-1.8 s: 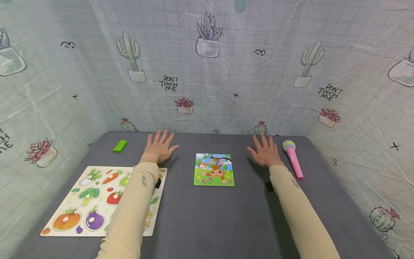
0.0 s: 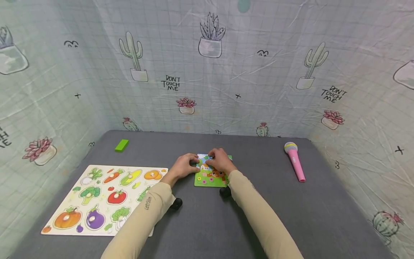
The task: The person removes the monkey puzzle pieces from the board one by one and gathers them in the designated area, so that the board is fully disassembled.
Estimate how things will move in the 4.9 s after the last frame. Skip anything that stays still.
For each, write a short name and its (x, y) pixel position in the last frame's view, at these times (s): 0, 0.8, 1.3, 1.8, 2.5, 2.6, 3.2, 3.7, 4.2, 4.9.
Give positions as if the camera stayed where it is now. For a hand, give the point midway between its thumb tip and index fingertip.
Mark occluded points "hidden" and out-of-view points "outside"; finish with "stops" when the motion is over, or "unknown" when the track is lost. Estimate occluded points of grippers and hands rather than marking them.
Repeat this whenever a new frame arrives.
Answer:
jigsaw corner piece with sky and leaves: (204, 160) (204, 159) (220, 156) (242, 151) (241, 153) stops
right hand: (206, 159) (202, 160) (220, 156) (242, 150) (240, 152) (241, 153) (239, 155) (237, 155) (230, 153) (210, 160)

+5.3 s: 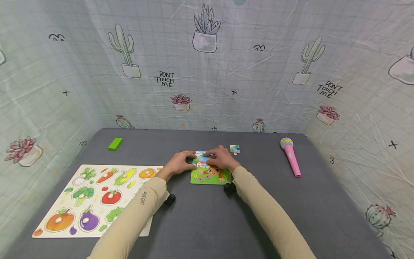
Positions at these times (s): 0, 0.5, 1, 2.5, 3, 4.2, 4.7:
jigsaw edge piece with monkey's tail: (210, 157) (210, 156) (211, 154) (218, 155) (241, 149) (247, 149) (246, 149)
right hand: (204, 159) (204, 159) (207, 156) (215, 154) (244, 148) (250, 150) (250, 151)

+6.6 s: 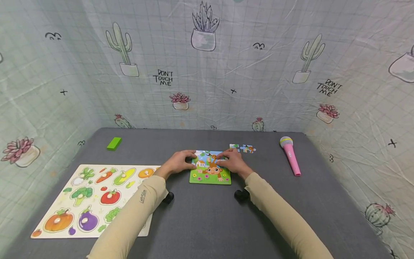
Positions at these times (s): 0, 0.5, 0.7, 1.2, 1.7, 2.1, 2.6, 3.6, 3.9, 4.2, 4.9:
jigsaw corner piece with tree branch: (220, 158) (220, 158) (220, 158) (220, 158) (220, 157) (222, 154) (245, 149) (263, 149) stops
right hand: (215, 162) (216, 162) (216, 162) (216, 162) (215, 160) (218, 155) (241, 148) (263, 150) stops

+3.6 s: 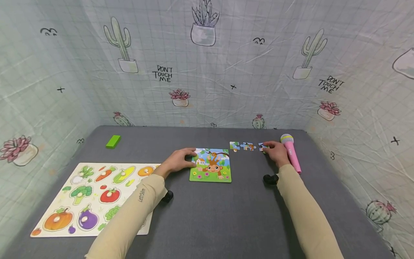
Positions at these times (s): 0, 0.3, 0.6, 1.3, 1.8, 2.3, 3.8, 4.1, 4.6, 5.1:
jigsaw edge piece with white house: (201, 163) (201, 163) (201, 163) (201, 163) (201, 163) (201, 163) (200, 162) (200, 162) (202, 162) (211, 159)
right hand: (263, 147) (263, 148) (263, 148) (262, 148) (244, 143) (205, 159) (201, 162) (199, 164) (198, 164) (207, 160)

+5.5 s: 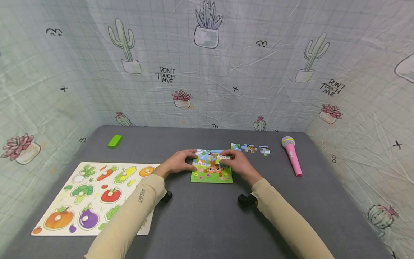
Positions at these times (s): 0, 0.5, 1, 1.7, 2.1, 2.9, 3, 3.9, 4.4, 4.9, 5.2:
jigsaw edge piece with white house: (223, 158) (242, 155) (239, 157) stops
right hand: (220, 159) (240, 155) (237, 157) (239, 159) (239, 160) (237, 157) (236, 156) (214, 161) (211, 164) stops

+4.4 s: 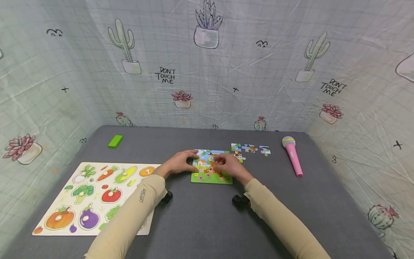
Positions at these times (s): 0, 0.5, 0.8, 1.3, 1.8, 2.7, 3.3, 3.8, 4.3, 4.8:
jigsaw piece with monkey's face: (212, 165) (212, 165) (212, 165) (212, 165) (211, 165) (211, 165) (215, 162) (232, 160) (252, 159) (254, 161)
right hand: (212, 164) (209, 166) (209, 166) (209, 164) (209, 166) (208, 164) (210, 162) (228, 158) (250, 158) (251, 160)

